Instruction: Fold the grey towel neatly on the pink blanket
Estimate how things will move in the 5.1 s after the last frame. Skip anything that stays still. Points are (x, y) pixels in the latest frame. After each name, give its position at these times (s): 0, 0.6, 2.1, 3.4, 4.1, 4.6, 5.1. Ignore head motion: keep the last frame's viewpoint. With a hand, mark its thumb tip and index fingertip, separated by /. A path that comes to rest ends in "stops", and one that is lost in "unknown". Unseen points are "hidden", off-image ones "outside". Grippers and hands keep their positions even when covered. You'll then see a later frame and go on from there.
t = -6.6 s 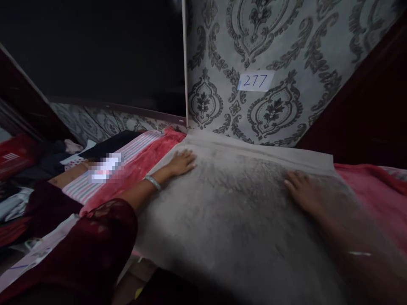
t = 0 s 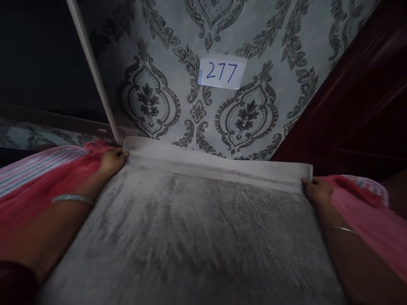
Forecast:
grey towel: (202, 236) outside stops
left hand: (127, 154)/(126, 152) (190, 197)/(194, 178) (176, 187)/(179, 171) (169, 250)/(174, 216) unknown

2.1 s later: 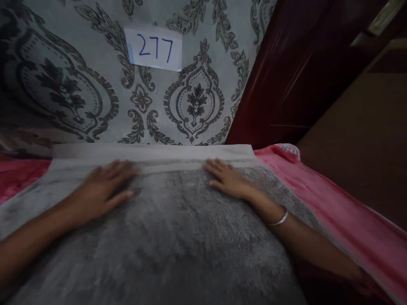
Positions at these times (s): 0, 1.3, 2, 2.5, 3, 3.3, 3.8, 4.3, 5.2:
left hand: (130, 193)/(134, 173) (122, 269)/(128, 227) unknown
right hand: (208, 180)/(204, 164) (240, 235)/(234, 207) (348, 271)/(332, 242) outside outside outside/(345, 288) outside outside outside/(147, 284)

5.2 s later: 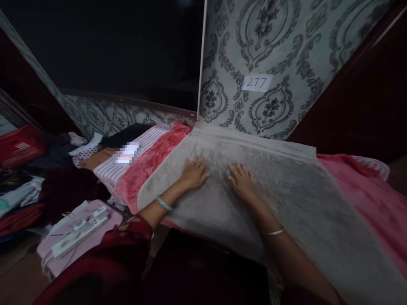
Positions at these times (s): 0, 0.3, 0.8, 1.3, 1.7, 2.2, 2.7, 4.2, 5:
grey towel: (238, 182) (238, 182) (238, 182) (238, 182) (238, 182) (230, 165) (225, 165) (242, 177) (242, 177)
left hand: (206, 175)/(206, 163) (203, 168)/(199, 158) (202, 157)/(201, 150) (223, 162)/(220, 156) (262, 185)/(267, 176) (263, 191)/(267, 177) (262, 192)/(267, 177) (263, 188)/(267, 177) (228, 189)/(229, 176)
right hand: (230, 179)/(228, 168) (222, 181)/(221, 171) (215, 184)/(215, 171) (287, 198)/(288, 185) (273, 220)/(272, 201) (347, 195)/(349, 191) (345, 190)/(346, 192) (259, 230)/(259, 205) (304, 212)/(305, 200)

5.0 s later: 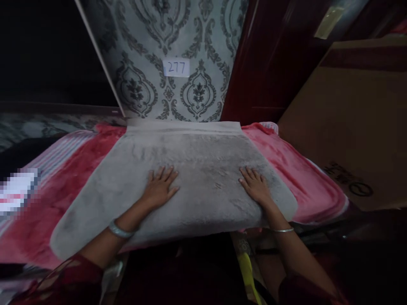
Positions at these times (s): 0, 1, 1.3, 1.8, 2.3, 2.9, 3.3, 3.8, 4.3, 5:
grey towel: (184, 174) (184, 174) (184, 174) (184, 174) (184, 174) (184, 174) (184, 174) (184, 174) (179, 166) (190, 173)
left hand: (178, 187)/(177, 173) (134, 168)/(128, 162) (134, 162)/(129, 156) (167, 160)/(162, 153) (156, 154)/(150, 149) (156, 153)/(154, 148) (171, 162)/(170, 152) (165, 158)/(161, 150) (148, 151)/(140, 148) (178, 173)/(179, 162)
right hand: (240, 179)/(240, 169) (203, 171)/(203, 162) (200, 165)/(201, 158) (194, 163)/(195, 156) (229, 151)/(233, 147) (172, 168)/(166, 158) (232, 147)/(235, 143) (247, 149)/(251, 147) (257, 152)/(260, 152) (217, 173)/(215, 162)

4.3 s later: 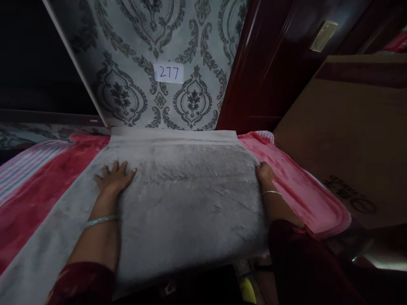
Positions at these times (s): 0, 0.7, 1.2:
grey towel: (172, 186) (185, 192) (185, 192)
left hand: (135, 168)/(126, 163) (171, 194)/(172, 180) (87, 241)/(85, 219)
right hand: (257, 165)/(259, 165) (216, 191)/(213, 178) (178, 282)/(166, 253)

